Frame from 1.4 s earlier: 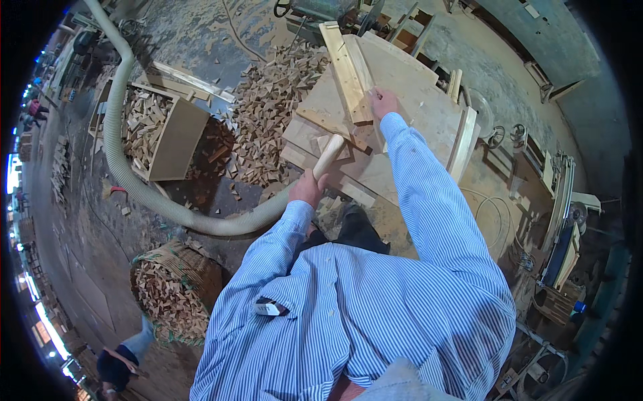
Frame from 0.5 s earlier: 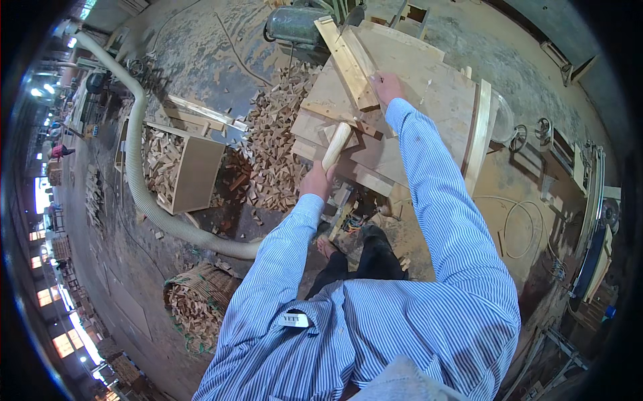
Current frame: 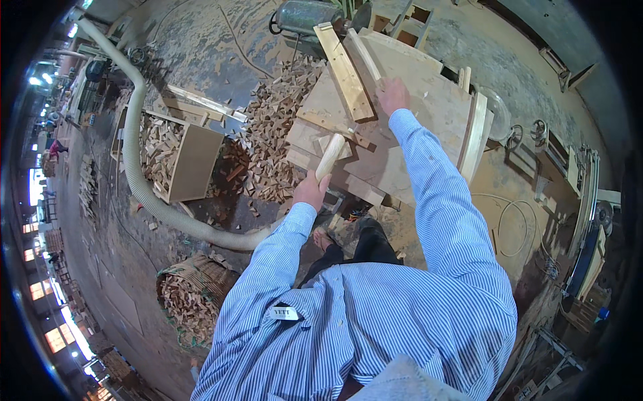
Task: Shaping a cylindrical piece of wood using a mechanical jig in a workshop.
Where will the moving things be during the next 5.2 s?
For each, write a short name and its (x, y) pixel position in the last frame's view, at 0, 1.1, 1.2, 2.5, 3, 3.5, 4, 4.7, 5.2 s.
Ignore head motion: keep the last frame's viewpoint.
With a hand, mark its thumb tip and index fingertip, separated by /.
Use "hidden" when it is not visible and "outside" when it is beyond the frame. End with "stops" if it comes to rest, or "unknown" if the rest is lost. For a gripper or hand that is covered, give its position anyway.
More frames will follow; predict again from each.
plywood sliding jig table with wooden handle: (380, 114) (380, 102) (381, 102) (371, 122) (382, 103) (387, 98) (376, 118) (383, 108) (392, 94)
pale wooden strip: (372, 68) (360, 63) (362, 62) (353, 72) (360, 54) (367, 55) (356, 75) (356, 59) (365, 46)
left hand: (328, 176)/(314, 178) (332, 169)/(318, 173) (332, 166)/(319, 170) (324, 192)/(312, 193) (334, 169)/(320, 173) (335, 163)/(321, 166) (324, 186)/(311, 188) (329, 178)/(316, 182) (337, 156)/(323, 160)
right hand: (377, 89)/(382, 81) (364, 68)/(368, 68) (364, 66)/(367, 66) (356, 76)/(358, 75) (362, 58)/(365, 57) (367, 64)/(373, 60) (361, 88)/(366, 87) (357, 65)/(361, 68) (366, 54)/(369, 52)

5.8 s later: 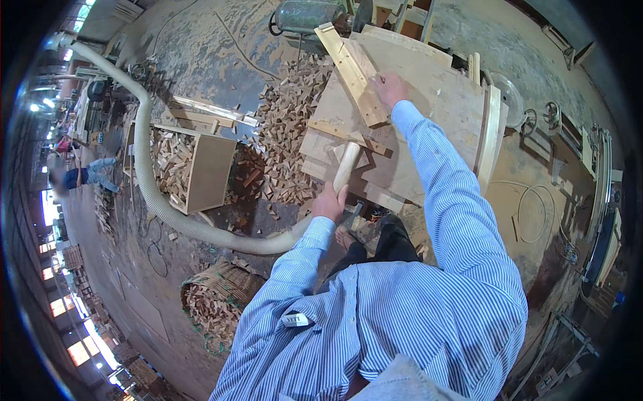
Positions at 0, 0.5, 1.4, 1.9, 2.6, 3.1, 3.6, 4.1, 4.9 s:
plywood sliding jig table with wooden handle: (397, 112) (400, 114) (405, 96) (399, 113) (403, 103) (407, 89) (401, 108) (398, 117) (406, 90)
pale wooden strip: (366, 66) (366, 60) (378, 50) (367, 66) (367, 48) (374, 41) (371, 61) (359, 55) (368, 37)
left hand: (345, 187)/(332, 190) (348, 190)/(335, 192) (352, 165)/(338, 169) (346, 190)/(332, 192) (352, 178)/(339, 180) (357, 158)/(343, 161) (350, 181)/(337, 183) (348, 194)/(334, 197) (356, 161)/(341, 165)
right hand: (373, 78)/(377, 78) (368, 65)/(371, 67) (380, 55)/(383, 54) (371, 77)/(376, 78) (368, 53)/(371, 55) (377, 44)/(380, 45) (379, 71)/(383, 70) (362, 62)/(367, 61) (372, 43)/(374, 41)

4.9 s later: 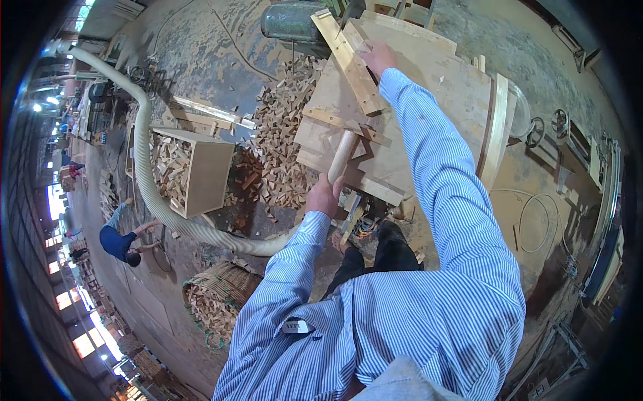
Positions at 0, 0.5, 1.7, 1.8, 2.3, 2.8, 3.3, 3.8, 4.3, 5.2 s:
plywood sliding jig table with wooden handle: (397, 101) (393, 116) (399, 104) (400, 102) (392, 117) (386, 132) (391, 118) (394, 103) (392, 118) (388, 128)
pale wooden strip: (358, 41) (361, 61) (358, 34) (358, 34) (359, 55) (342, 54) (346, 42) (351, 32) (353, 51) (340, 43)
left hand: (341, 179)/(327, 181) (337, 195)/(325, 197) (344, 181)/(331, 184) (344, 178)/(330, 181) (336, 196)/(324, 197) (331, 216)/(319, 216) (336, 200)/(324, 201) (341, 183)/(328, 186) (336, 199)/(324, 200) (333, 210)/(321, 211)
right hand: (361, 49)/(364, 45) (366, 71)/(372, 70) (361, 41)/(363, 42) (361, 41)/(364, 42) (362, 58)/(370, 56) (345, 60)/(349, 61) (351, 45)/(354, 47) (353, 37)/(358, 36) (353, 53)/(362, 48) (344, 46)/(349, 49)

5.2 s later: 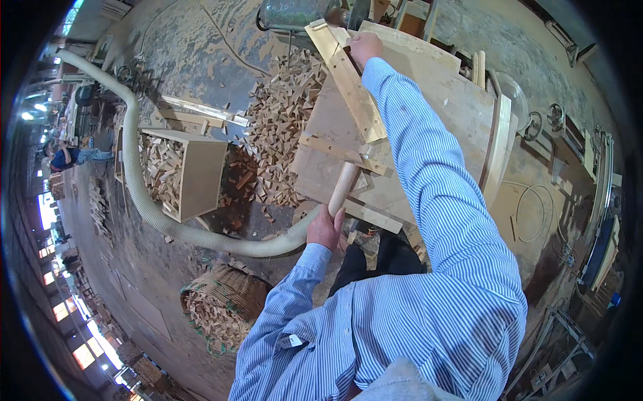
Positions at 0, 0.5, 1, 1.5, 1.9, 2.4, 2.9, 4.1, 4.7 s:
plywood sliding jig table with wooden handle: (396, 124) (402, 101) (392, 110) (395, 134) (395, 151) (389, 165) (399, 171) (391, 166) (398, 138)
pale wooden strip: (343, 37) (351, 20) (353, 41) (382, 72) hidden hidden hidden hidden hidden
long pale wooden strip: (499, 148) (499, 148) (499, 148) (499, 148) (499, 148) (499, 148) (474, 168) (369, 108) (379, 91)
left hand: (342, 211)/(328, 212) (349, 185)/(334, 189) (342, 194)/(328, 196) (342, 205)/(329, 206) (342, 212)/(331, 212) (338, 226)/(333, 227) (325, 237)/(313, 234) (330, 237)/(318, 236) (341, 214)/(327, 216)
right hand: (347, 40)/(351, 43) (354, 23)/(359, 25) (354, 40)/(364, 44) (379, 70)/(382, 69) (344, 128)/(340, 107) (394, 205)/(405, 186) (473, 195)/(494, 190) (361, 119)/(366, 113) (375, 91)/(377, 89)

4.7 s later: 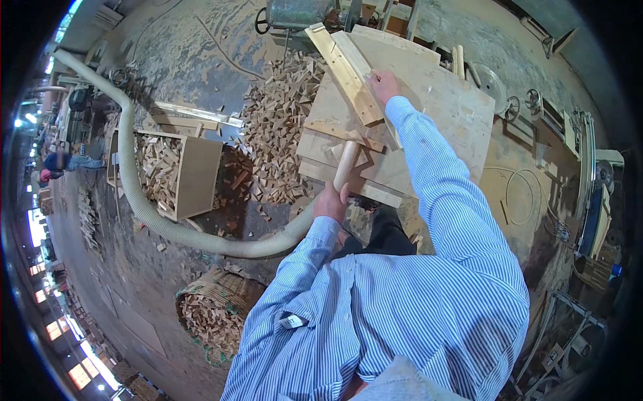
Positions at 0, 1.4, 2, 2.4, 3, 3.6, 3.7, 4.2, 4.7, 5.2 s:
plywood sliding jig table with wooden handle: (393, 112) (398, 97) (402, 85) (402, 85) (393, 110) (397, 92) (397, 89) (401, 83) (392, 106) (392, 104)
long pale wooden strip: (369, 84) (364, 75) (364, 62) (364, 60) (371, 84) (365, 66) (364, 63) (364, 56) (361, 73) (362, 69)
left hand: (346, 185)/(332, 190) (349, 172)/(335, 176) (354, 152)/(340, 157) (352, 153)/(337, 158) (345, 184)/(331, 188) unknown
right hand: (369, 76)/(371, 75) (369, 63)/(369, 63) (372, 50)/(372, 50) (371, 55)/(376, 54) (376, 86)/(381, 85) (370, 60)/(374, 58) (371, 56)/(375, 53) (374, 49)/(376, 47) (369, 70)/(370, 67) (369, 67)/(369, 63)

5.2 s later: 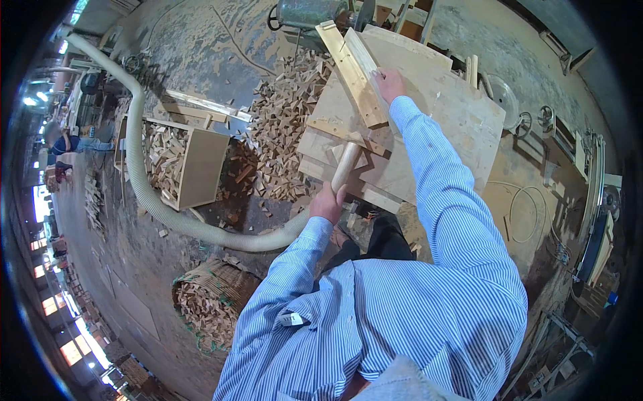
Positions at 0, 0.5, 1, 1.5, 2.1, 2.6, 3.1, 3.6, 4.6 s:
plywood sliding jig table with wooden handle: (396, 114) (407, 92) (406, 104) (393, 119) (401, 105) (406, 93) (398, 114) (398, 116) (405, 95)
long pale wooden strip: (373, 73) (381, 55) (391, 70) (373, 82) (375, 62) (380, 51) (373, 69) (372, 67) (377, 56)
left hand: (345, 187)/(331, 189) (353, 161)/(338, 164) (349, 170)/(335, 172) (342, 191)/(328, 192) (350, 176)/(335, 178) (354, 157)/(339, 162) (344, 184)/(330, 186) (344, 190)/(331, 191) (351, 164)/(337, 167)
right hand: (377, 74)/(377, 70) (381, 54)/(383, 52) (386, 71)/(392, 69) (376, 83)/(380, 83) (376, 62)/(379, 60) (381, 49)/(381, 50) (373, 69)/(374, 69) (373, 68)/(374, 69) (377, 52)/(378, 53)

